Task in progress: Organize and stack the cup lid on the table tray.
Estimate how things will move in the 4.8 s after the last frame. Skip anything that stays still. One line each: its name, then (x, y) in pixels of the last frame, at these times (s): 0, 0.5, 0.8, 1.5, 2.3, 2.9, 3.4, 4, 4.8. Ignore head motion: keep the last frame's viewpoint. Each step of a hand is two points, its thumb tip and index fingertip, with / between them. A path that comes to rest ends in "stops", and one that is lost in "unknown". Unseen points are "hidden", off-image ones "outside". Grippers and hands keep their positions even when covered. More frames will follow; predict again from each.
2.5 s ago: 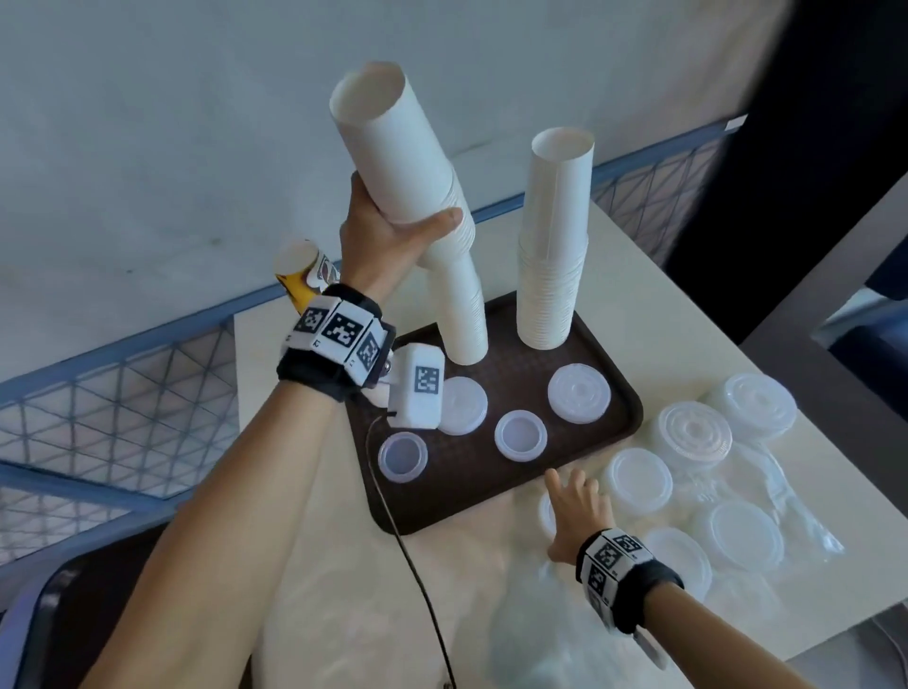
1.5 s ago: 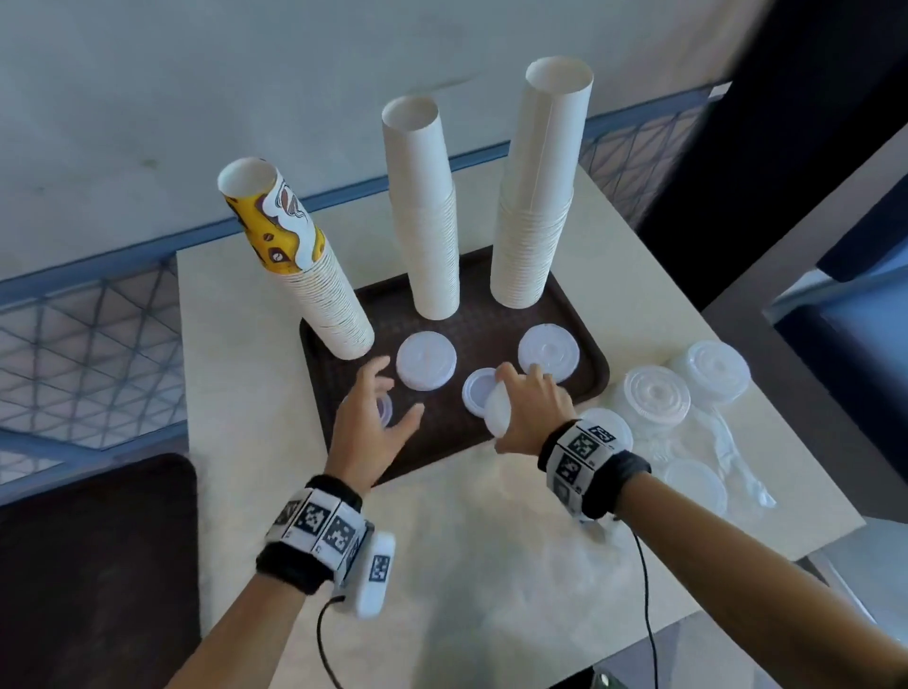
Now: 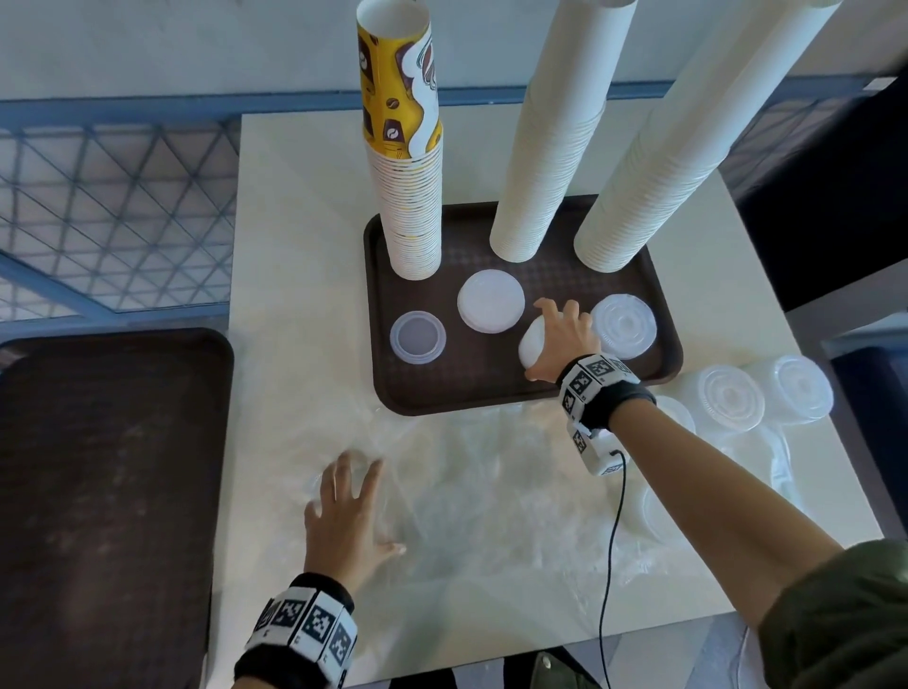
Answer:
stack of small translucent lids: (672, 415) (672, 415) (672, 415) (672, 415) (663, 434) (661, 436) (604, 424) (426, 325) (428, 332)
stack of white lids: (650, 509) (650, 509) (648, 506) (644, 500) (604, 513) (605, 514) (630, 513) (636, 509) (637, 509)
left hand: (407, 543)/(380, 455) (408, 541)/(379, 454) (409, 539)/(379, 452) (486, 473)/(483, 426) (642, 462)/(680, 411) (639, 463)/(674, 411) (590, 466)/(609, 391) (431, 360)/(418, 302) (437, 370)/(427, 310)
right hand: (527, 377)/(541, 307) (521, 374)/(544, 298) (525, 333)/(576, 274) (670, 545)/(679, 466) (650, 591)/(650, 487) (656, 595)/(639, 498) (647, 552)/(636, 475) (651, 581)/(642, 492) (654, 588)/(645, 496)

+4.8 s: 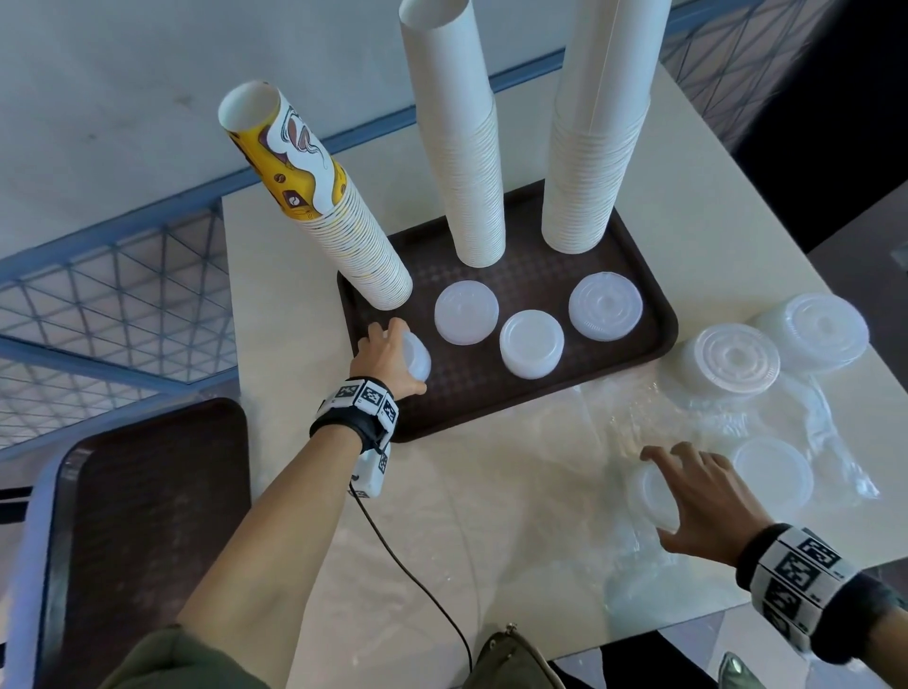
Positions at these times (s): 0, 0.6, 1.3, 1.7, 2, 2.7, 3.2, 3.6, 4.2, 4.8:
stack of white lids: (661, 494) (633, 411) (524, 331) (521, 331) (520, 336) (530, 334) stops
stack of translucent lids: (769, 477) hidden hidden hidden hidden hidden (756, 478) (737, 469) stops
stack of large ribbed lids: (729, 364) (729, 364) (729, 364) (729, 364) (729, 364) (729, 364) (729, 364) (740, 363) (735, 366) (752, 347)
left hand: (423, 393)/(403, 337) (431, 392)/(404, 318) (427, 381)/(404, 324) (427, 383)/(406, 325) (427, 384)/(406, 326) (444, 358)/(399, 293) (677, 414)/(695, 349) (743, 407)/(745, 311) (731, 411)/(737, 333) (746, 395)/(753, 308)
right hand: (677, 581)/(659, 482) (615, 457)/(617, 374) (518, 370)/(522, 300) (516, 370)/(516, 300) (518, 373)/(512, 303) (571, 323)/(614, 246) (732, 517)/(765, 426) (724, 501)/(745, 425) (729, 505)/(741, 431) (735, 505)/(746, 434)

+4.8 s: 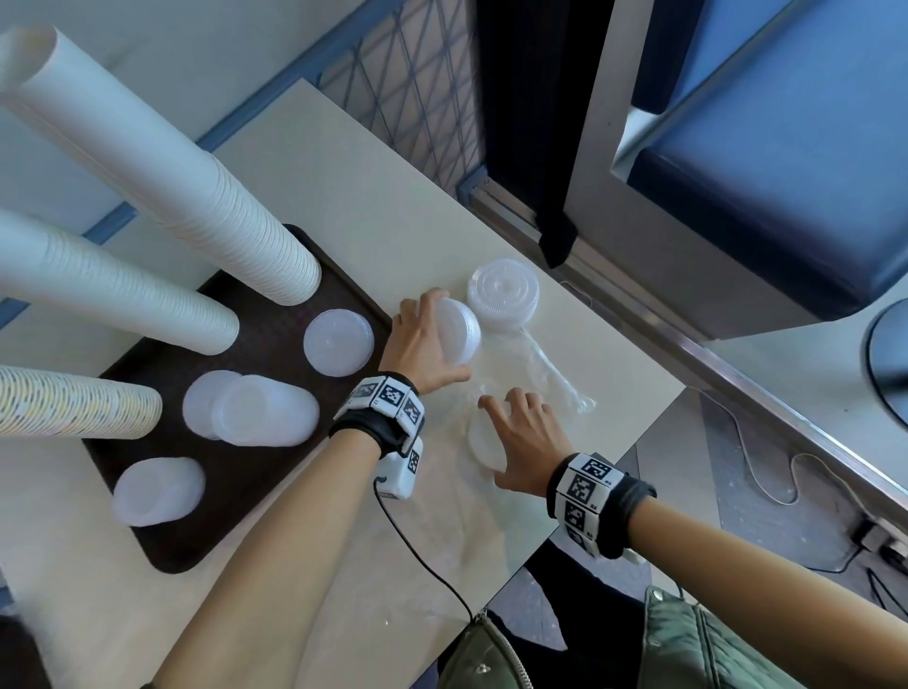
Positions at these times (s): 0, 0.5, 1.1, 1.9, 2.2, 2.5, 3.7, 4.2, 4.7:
stack of translucent lids: (492, 438) (494, 439) (495, 439) (496, 438) (497, 437) (495, 431) (522, 412) (520, 408) (522, 402)
stack of large ribbed lids: (450, 331) (328, 321) (333, 331) (349, 331) (347, 329) (346, 326) (337, 331) stops
stack of large translucent lids: (502, 294) (502, 294) (502, 294) (502, 294) (502, 294) (502, 294) (509, 293) (503, 289) (469, 254)
left hand: (465, 373)/(441, 296) (362, 331)/(298, 303) (369, 347)/(312, 311) (376, 364)/(335, 314) (376, 360)/(332, 305) (387, 351)/(316, 287) (512, 331)/(506, 261) (508, 326)/(498, 259) (494, 291)/(443, 218)
right hand: (492, 472)/(485, 403) (489, 474)/(485, 402) (489, 473)/(483, 401) (490, 475)/(483, 403) (491, 472)/(483, 401) (489, 465)/(481, 393) (513, 444)/(513, 377) (512, 443)/(515, 376) (505, 438)/(511, 368)

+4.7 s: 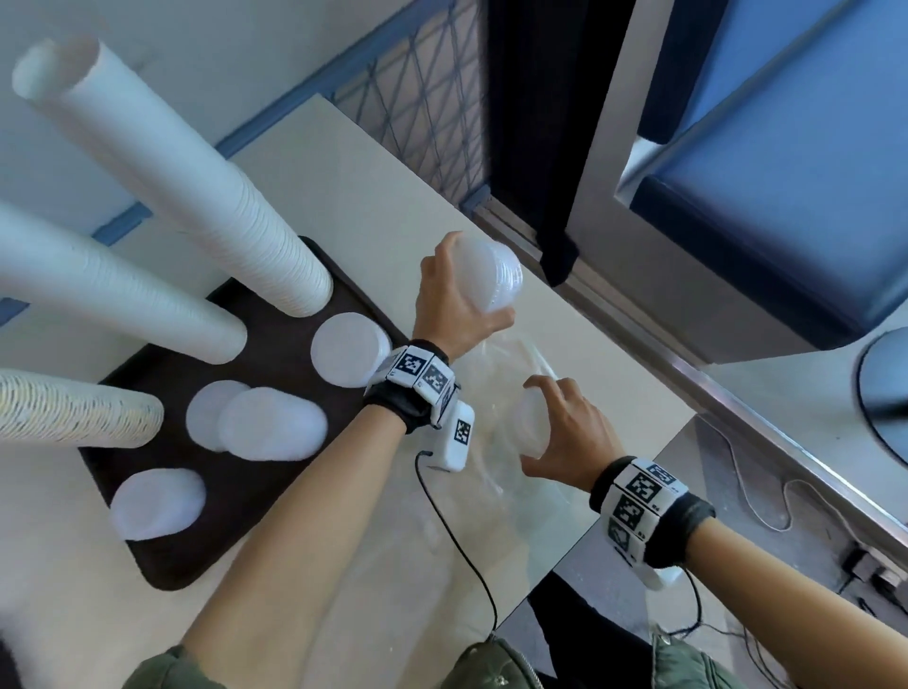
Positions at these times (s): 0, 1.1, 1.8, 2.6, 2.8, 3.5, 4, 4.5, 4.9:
stack of translucent lids: (533, 423) (254, 398) (275, 387) (291, 385) (291, 385) (174, 428) (128, 491) stops
stack of large translucent lids: (487, 274) (171, 409) (198, 406) (209, 409) (196, 418) stops
left hand: (510, 312)/(461, 238) (221, 421)/(149, 382) (252, 417)/(176, 381) (262, 425)/(193, 381) (260, 420)/(172, 368) (112, 467)/(48, 431) outside/(105, 673) outside/(111, 677) outside/(109, 677)
right hand: (517, 460)/(523, 388) (249, 451)/(222, 368) (267, 442)/(245, 359) (282, 437)/(263, 352) (282, 439)/(262, 353) (164, 490)/(135, 396) (130, 541)/(97, 467) stops

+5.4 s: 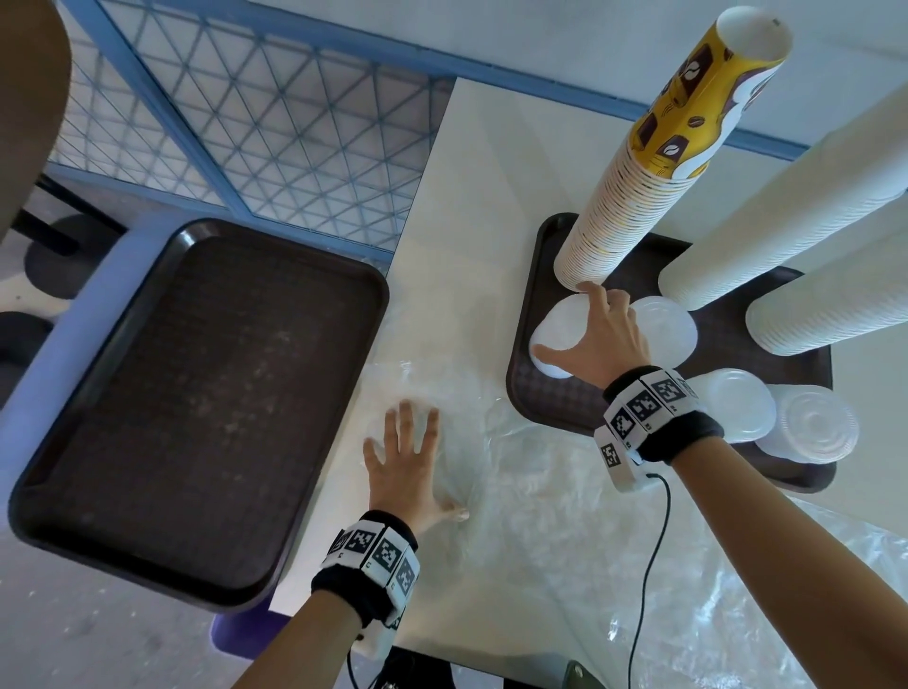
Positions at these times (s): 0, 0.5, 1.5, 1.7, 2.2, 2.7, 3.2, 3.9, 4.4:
stack of medium white paper cups: (802, 203) (802, 203) (802, 203) (802, 203) (802, 203) (814, 208) (843, 203) (883, 209) (905, 204)
left hand: (470, 509)/(432, 405) (470, 507)/(432, 403) (476, 460)/(454, 402) (520, 443)/(514, 405) outside outside outside outside outside
right hand: (535, 350)/(580, 286) (539, 350)/(566, 289) (845, 442)/(853, 429) outside outside outside outside outside outside

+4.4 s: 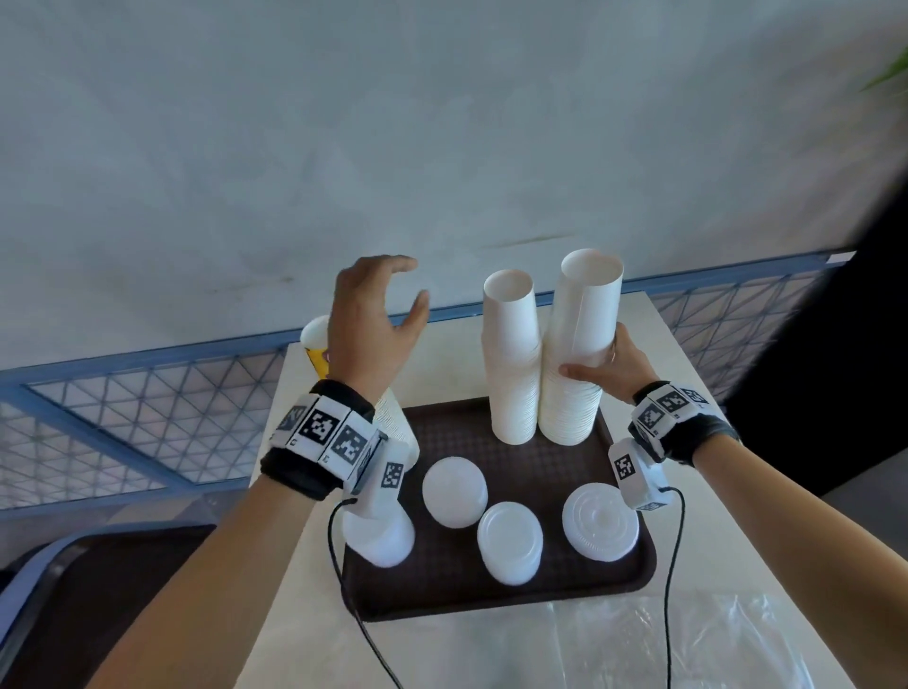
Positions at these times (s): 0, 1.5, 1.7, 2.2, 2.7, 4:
stack of yellow printed paper cups: (348, 386) (454, 365) stops
stack of white lids: (509, 541) (509, 541) (509, 541) (509, 541) (513, 542) (601, 539)
stack of large ribbed lids: (600, 521) (600, 521) (600, 521) (593, 521) (586, 509) (582, 476)
left hand: (425, 293)/(408, 264) (468, 320)/(428, 297) (452, 337)/(400, 309) (484, 505)/(474, 484) (517, 526)/(498, 500) (595, 528)/(578, 532)
right hand: (560, 370)/(599, 326) (560, 369)/(599, 327) (570, 387)/(620, 339) (587, 572)/(593, 470) (584, 550)/(584, 469) (613, 491)/(618, 482)

